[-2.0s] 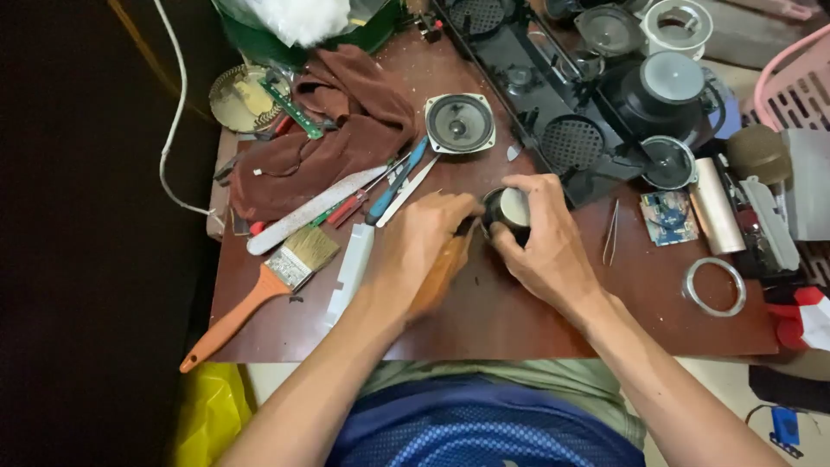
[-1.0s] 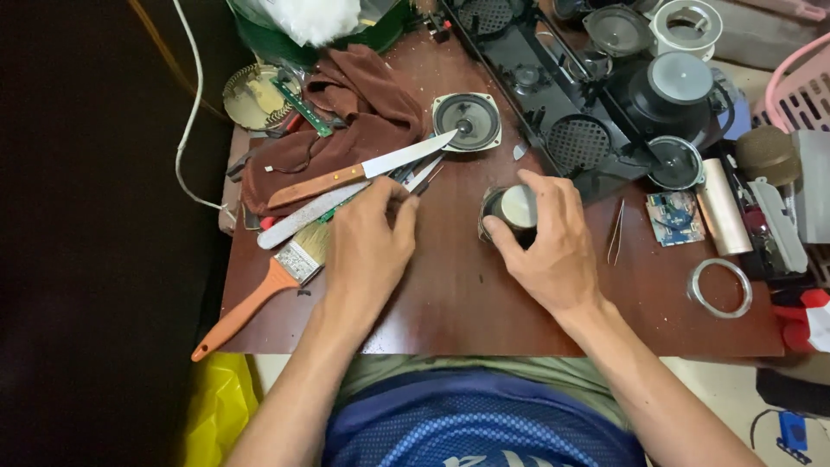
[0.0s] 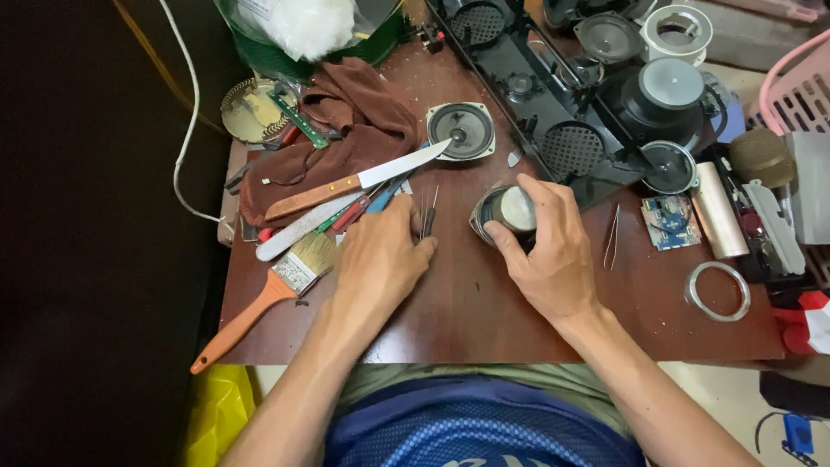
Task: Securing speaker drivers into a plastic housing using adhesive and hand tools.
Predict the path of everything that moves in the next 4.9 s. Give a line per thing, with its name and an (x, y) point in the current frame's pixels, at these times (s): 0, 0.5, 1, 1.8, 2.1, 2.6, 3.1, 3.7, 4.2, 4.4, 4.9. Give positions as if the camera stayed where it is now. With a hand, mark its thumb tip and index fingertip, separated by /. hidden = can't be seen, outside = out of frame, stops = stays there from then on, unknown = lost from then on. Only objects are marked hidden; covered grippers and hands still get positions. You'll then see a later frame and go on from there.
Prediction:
small square-framed speaker driver: (504, 215) (502, 221) (512, 209) (502, 197) (502, 196) (517, 195) stops
small square-framed speaker driver: (460, 131) (460, 131) (460, 131) (460, 131) (460, 132) (461, 154) (451, 179) stops
flat silver tweezers: (429, 214) (424, 214) (437, 207) (438, 209) (425, 232) (403, 270) hidden hidden hidden hidden hidden
small black screwdriver: hidden hidden (430, 217) (430, 213) (443, 222) (471, 238) stops
left hand: (426, 244)/(411, 237) (435, 239)/(417, 218) (430, 238)/(414, 231) (431, 237)/(413, 234) (448, 178)/(456, 149) (458, 171)/(461, 178) (449, 201)/(455, 205) (454, 200)/(461, 206) (457, 212)/(463, 201) stops
right hand: (486, 222)/(522, 175) (477, 232)/(513, 186) (483, 230)/(539, 193) (494, 229)/(522, 197) (505, 228)/(527, 205) (518, 228)/(539, 205) (523, 229)/(536, 210) (520, 225)/(537, 207) (521, 223)/(537, 205) (523, 224)/(536, 205) (528, 218)/(539, 204)

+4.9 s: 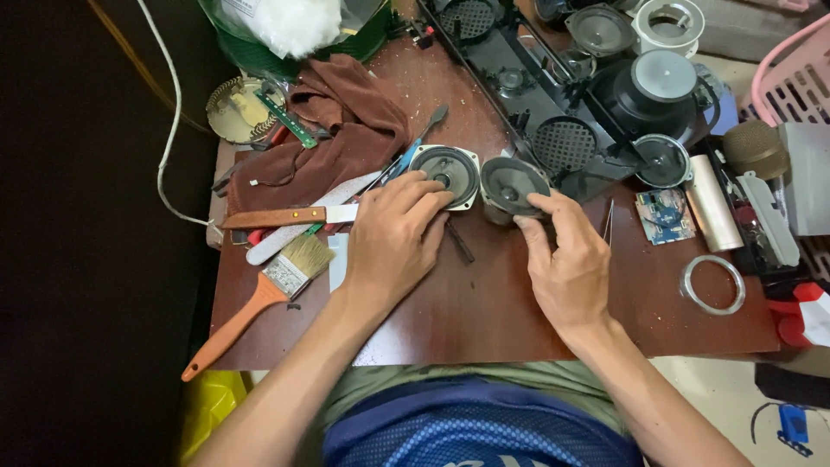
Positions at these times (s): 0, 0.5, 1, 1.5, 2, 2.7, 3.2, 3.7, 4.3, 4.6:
small square-framed speaker driver: (514, 188) (508, 203) (527, 198) (526, 197) (521, 200) (507, 206) (529, 208) (522, 204) stops
small square-framed speaker driver: (445, 176) (443, 176) (444, 177) (444, 177) (444, 176) (444, 113) (435, 133) stops
small black screwdriver: (459, 243) (459, 243) (459, 243) (459, 243) (459, 243) (459, 243) (459, 243) (473, 184) (418, 200) (428, 228)
left hand: (447, 208)/(453, 196) (447, 210)/(454, 197) (446, 210)/(452, 195) (447, 209)/(453, 196) (447, 209)/(451, 196) (447, 162)/(450, 131) (398, 228)/(398, 215) (451, 188)/(462, 180) (432, 201)/(435, 194) (435, 226)/(446, 220)
right hand: (520, 214)/(532, 200) (542, 209)/(534, 241) (571, 199)/(542, 243) (568, 205)/(545, 211) (557, 207)/(557, 202) (492, 236)/(534, 210) (517, 225)/(557, 221) (499, 228)/(555, 220) (500, 231)/(550, 217) (486, 229)/(547, 178)

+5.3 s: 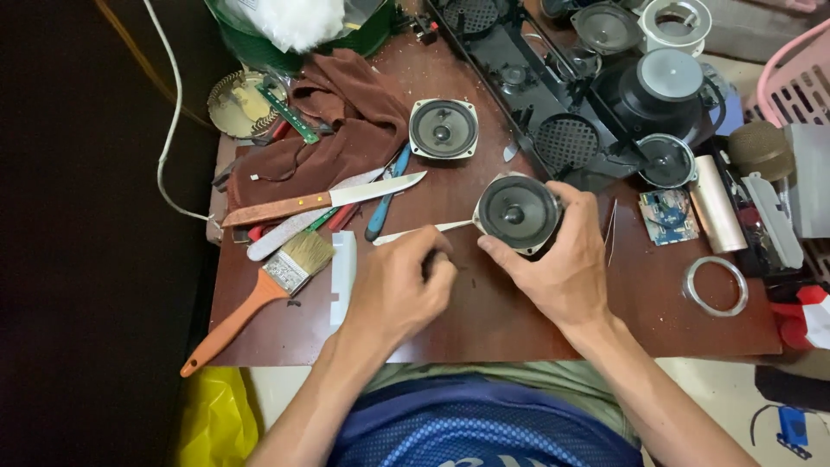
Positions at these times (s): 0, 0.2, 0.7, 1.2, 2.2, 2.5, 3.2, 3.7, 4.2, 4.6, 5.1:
wooden-handled knife: (328, 198) (328, 198) (328, 198) (312, 238) (345, 210) (342, 216) (327, 213) (339, 208) stops
small black screwdriver: (429, 263) (467, 278) (460, 276) stops
left hand: (441, 260)/(448, 261) (460, 257)/(445, 264) (442, 227)/(434, 221) (426, 194)/(435, 189) (462, 197)/(446, 211) (460, 201)/(446, 215) (449, 192)/(431, 205) (461, 199)/(444, 215) (463, 202)/(445, 221) (461, 198)/(447, 218) (460, 192)/(445, 217)
right hand: (480, 246)/(549, 183) (474, 248)/(539, 183) (482, 237)/(548, 174) (475, 236)/(529, 165) (477, 233)/(529, 162) stops

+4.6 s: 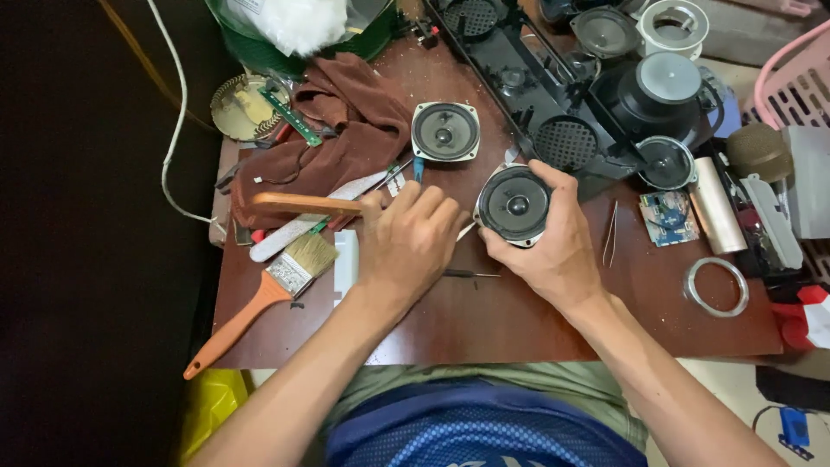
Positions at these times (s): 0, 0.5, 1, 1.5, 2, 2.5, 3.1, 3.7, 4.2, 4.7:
wooden-handled knife: (344, 208) (344, 210) (347, 206) (348, 211) (350, 210) (349, 213) (351, 218) (363, 222) (357, 222) (355, 217)
left hand: (462, 199)/(447, 219) (461, 193)/(446, 218) (464, 190)/(449, 216) (470, 201)/(453, 218) (471, 202)/(456, 215) (469, 203)/(451, 210) (473, 207)/(455, 215) (487, 224)/(472, 226) (476, 214)/(467, 219) (477, 210)/(464, 218)
right hand: (487, 235)/(535, 162) (489, 238)/(535, 163) (483, 234)/(533, 161) (485, 228)/(538, 161) (495, 210)/(541, 158) (492, 215)/(542, 160) (499, 213)/(540, 161) (506, 215)/(545, 158) (504, 213)/(544, 156) (500, 244)/(534, 156)

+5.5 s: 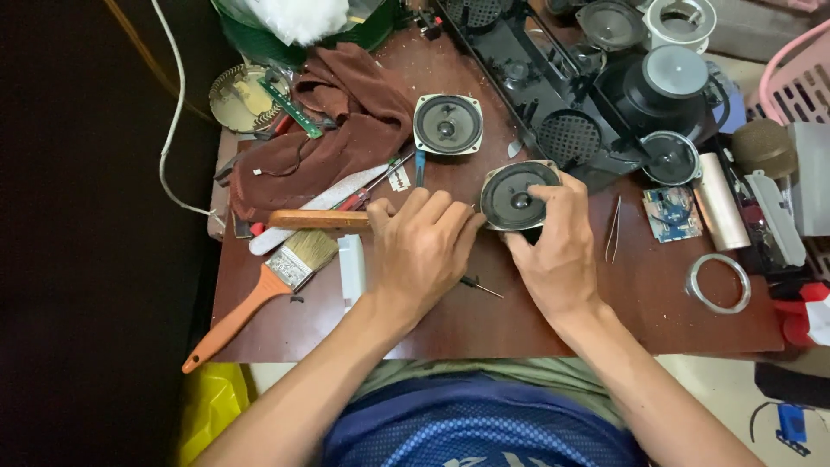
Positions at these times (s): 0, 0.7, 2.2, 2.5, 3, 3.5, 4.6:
small square-framed speaker driver: (520, 196) (523, 195) (517, 201) (513, 212) (510, 209) (507, 213) (513, 209)
wooden-handled knife: (355, 221) (355, 219) (393, 225) stops
long flat metal file: (318, 208) (318, 208) (431, 230) (467, 228) (465, 225) (471, 216) (477, 284)
left hand: (478, 210)/(465, 218) (480, 216)/(469, 221) (433, 239)/(435, 204) (462, 244)/(463, 203) (461, 246)/(465, 205) (463, 244)/(465, 202) (474, 233)/(458, 199)
right hand: (506, 223)/(531, 190) (507, 218)/(538, 202) (481, 226)/(534, 188) (477, 232)/(536, 169) (488, 233)/(530, 166) (485, 234)/(522, 173) (483, 224)/(530, 168)

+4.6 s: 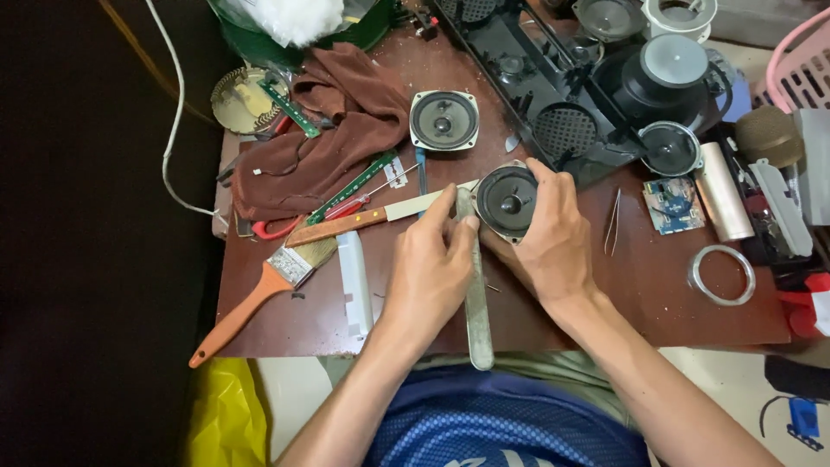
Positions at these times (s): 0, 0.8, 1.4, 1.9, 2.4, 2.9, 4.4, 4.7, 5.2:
small square-framed speaker driver: (444, 119) (444, 119) (444, 119) (444, 119) (444, 119) (454, 137) (473, 149) stops
wooden-handled knife: (385, 214) (385, 214) (385, 214) (385, 214) (385, 214) (383, 238) (421, 273) (321, 249) (321, 249)
small black screwdriver: (473, 283) (473, 283) (464, 265) (459, 263) (454, 265) (451, 271) (461, 282) (455, 266) (444, 269)
long flat metal file: (473, 276) (378, 144) (349, 208) (349, 208) (349, 208) (315, 238) (323, 247) (310, 240) (310, 240)
brown cloth: (329, 135) (329, 135) (329, 135) (329, 135) (309, 143) (306, 166) (329, 188) (319, 188) (348, 197)
blue-handled tool: (421, 179) (421, 179) (421, 179) (421, 179) (421, 179) (415, 219) (429, 286) (437, 284) (437, 284)
left hand: (470, 226)/(455, 193) (359, 167)/(375, 154) (446, 250)/(447, 237) (452, 240)/(455, 228) (384, 155)/(397, 113) (407, 151)/(366, 90) (442, 164)/(421, 139) (451, 183)/(418, 149) (274, 201)/(265, 174)
right hand: (482, 218)/(528, 160) (510, 245)/(542, 224) (487, 268)/(486, 265) (480, 268)/(485, 269) (474, 268)/(481, 272) (476, 266)/(482, 270) (466, 281)/(478, 274) (478, 264)/(487, 267) (485, 267)/(493, 258)

